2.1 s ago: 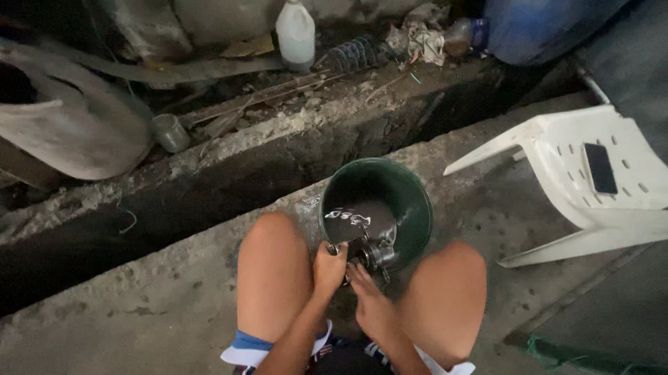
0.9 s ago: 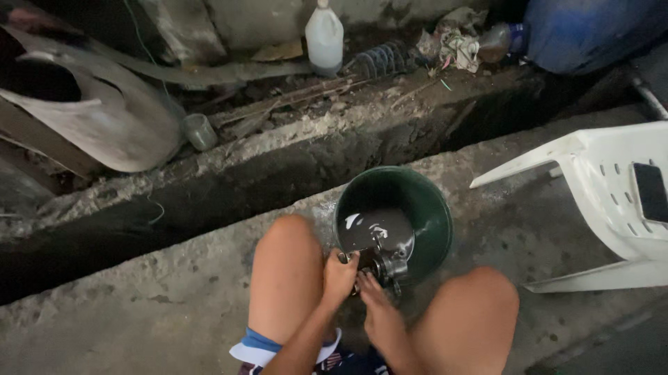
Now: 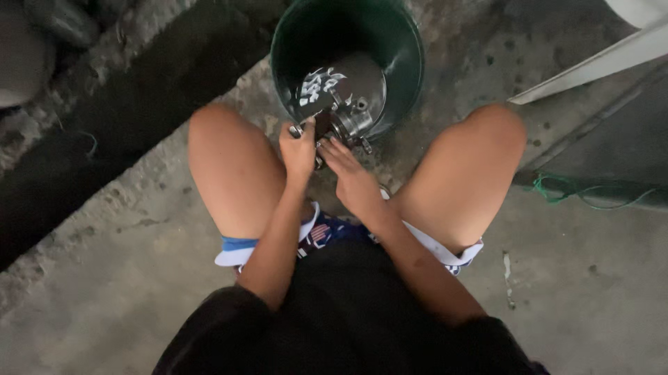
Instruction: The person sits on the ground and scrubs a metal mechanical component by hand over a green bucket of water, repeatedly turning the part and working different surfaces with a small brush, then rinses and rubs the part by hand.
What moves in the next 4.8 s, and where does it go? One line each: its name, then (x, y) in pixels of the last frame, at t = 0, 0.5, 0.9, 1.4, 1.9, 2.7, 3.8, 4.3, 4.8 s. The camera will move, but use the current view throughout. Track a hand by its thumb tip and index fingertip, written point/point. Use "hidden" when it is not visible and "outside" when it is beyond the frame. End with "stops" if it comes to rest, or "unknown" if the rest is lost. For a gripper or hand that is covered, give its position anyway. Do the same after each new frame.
metal brake caliper: (334, 124) (339, 128) (342, 133) (342, 129) (342, 130) (340, 124) (362, 106) (364, 102) (364, 100)
small dark piece of sandpaper: hidden (358, 144) (437, 121) (330, 140) hidden hidden hidden hidden hidden
left hand: (311, 119)/(304, 130) (315, 123)/(308, 135) (318, 123)/(309, 137) (316, 123)/(309, 138) (317, 121)/(310, 135) (317, 119)/(311, 132) (332, 103)/(323, 109) (336, 101)/(327, 107) (337, 97)/(328, 100)
right hand: (347, 180)/(324, 152) (371, 171)/(359, 149) (441, 132)/(445, 110) (343, 169)/(326, 152) (354, 176)/(326, 152) (349, 164)/(329, 143) (357, 148)/(341, 132) (361, 144)/(345, 128) (364, 139)/(352, 123)

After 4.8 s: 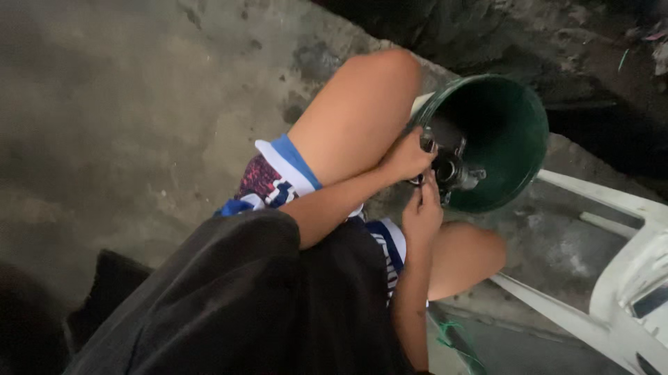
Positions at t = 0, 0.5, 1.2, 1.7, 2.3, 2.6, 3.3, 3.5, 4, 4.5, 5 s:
metal brake caliper: (447, 169) (448, 168) (449, 168) (446, 168) (446, 170) (445, 168) (443, 169) (429, 168) (425, 165) stops
left hand: (438, 146)/(428, 138) (439, 148)/(429, 136) (446, 149)/(427, 140) (441, 149)/(425, 141) (440, 147)/(423, 131) (437, 149)/(423, 140) (430, 151)/(418, 141) (423, 152)/(408, 143) (416, 148)/(398, 136) (413, 144)/(401, 136) (413, 147)/(396, 139)
right hand: (419, 188)/(426, 171) (423, 191)/(427, 171) (422, 188)/(429, 166) (421, 192)/(424, 176) (422, 195)/(423, 174) (422, 191)/(422, 169) (419, 193)/(420, 173) (412, 190)/(414, 170) (405, 194)/(405, 174) stops

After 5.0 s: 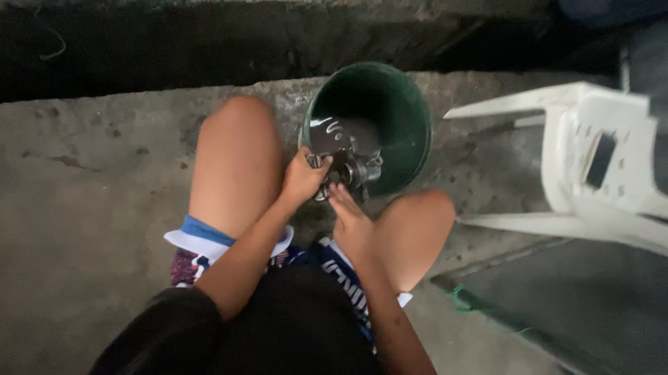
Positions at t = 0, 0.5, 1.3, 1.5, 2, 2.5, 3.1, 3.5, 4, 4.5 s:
metal brake caliper: (345, 172) (353, 171) (362, 164) (363, 163) (366, 160) (366, 158) (369, 157) (370, 157) (366, 162) (351, 174)
left hand: (328, 160)/(312, 161) (337, 160)/(320, 158) (344, 154)/(327, 148) (349, 148)/(339, 142) (353, 145)/(339, 138) (356, 147)/(337, 137) (357, 148)/(339, 139) (356, 151)/(338, 140) (353, 153)/(339, 144) (335, 161)/(314, 160)
right hand: (342, 210)/(330, 189) (345, 201)/(334, 186) (351, 199)/(345, 190) (359, 201)/(349, 188) (371, 190)/(362, 180) (363, 187)/(355, 178) (361, 199)/(359, 183) (364, 196)/(358, 180) (358, 200)/(353, 184) (342, 219)/(327, 193)

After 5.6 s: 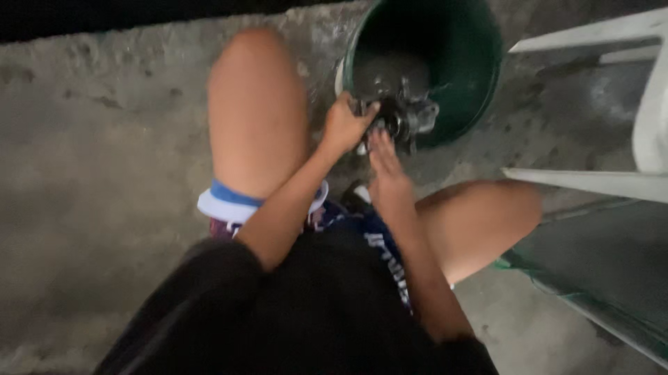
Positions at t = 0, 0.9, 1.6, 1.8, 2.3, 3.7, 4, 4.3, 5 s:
metal brake caliper: (395, 118) (395, 123) (387, 117) (386, 123) (386, 122) (373, 115) (377, 121) (451, 104) (554, 12)
left hand: (376, 105)/(355, 104) (379, 111)/(356, 109) (375, 107)/(355, 106) (373, 107)/(351, 110) (373, 109)/(350, 114) (352, 102)/(337, 109) (364, 102)/(343, 109) (425, 90)/(411, 72) outside
right hand: (381, 175)/(372, 142) (382, 180)/(373, 139) (387, 190)/(377, 160) (406, 195)/(403, 165) (381, 170)/(366, 144) (417, 103)/(392, 101) (417, 108)/(399, 104) (488, 127)/(497, 100) (594, 57)/(585, 38)

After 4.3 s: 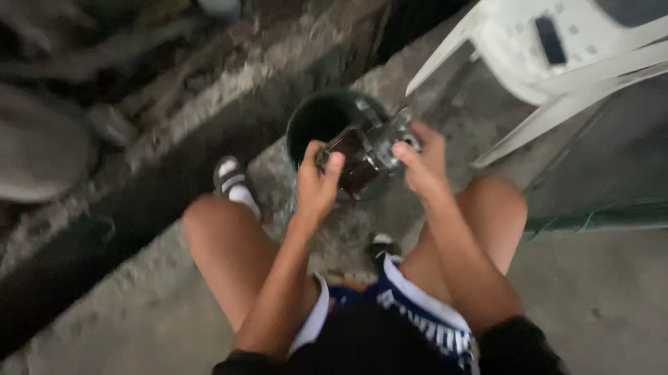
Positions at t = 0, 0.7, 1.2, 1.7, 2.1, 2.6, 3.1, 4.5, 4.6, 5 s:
metal brake caliper: (367, 152) (378, 76) (374, 83) (384, 112) (379, 98) (365, 89) (369, 67) (351, 83) (346, 90) (342, 102)
left hand: (338, 156)/(330, 151) (319, 56)/(330, 71) (311, 62)/(333, 70) (332, 83)/(347, 105) (318, 85)/(338, 87) (304, 84)/(330, 80) (373, 86)/(351, 0) (329, 56)/(336, 47) (321, 61)/(324, 61) (292, 80)/(311, 94)
right hand: (400, 150)/(400, 131) (413, 81)/(411, 73) (431, 76)/(411, 70) (439, 113)/(411, 108) (416, 91)/(411, 85) (414, 65)/(397, 69) (402, 49)/(370, 47) (388, 76)/(369, 80) (388, 82)/(381, 102) (352, 103)/(377, 94)

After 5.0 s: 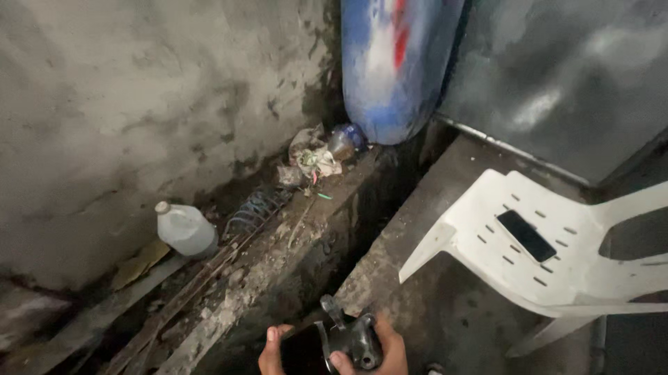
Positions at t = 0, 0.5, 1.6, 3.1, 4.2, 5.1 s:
metal brake caliper: (332, 341) (336, 339) outside outside outside outside
left hand: (272, 327)/(297, 331) (306, 331)/(299, 343) outside (256, 371)/(314, 328) (314, 368)/(318, 345) (275, 359)/(333, 355)
right hand: (344, 354)/(369, 322) (359, 320)/(384, 311) outside/(384, 355) (375, 351)/(357, 344) outside/(363, 368) (377, 345)/(360, 342)

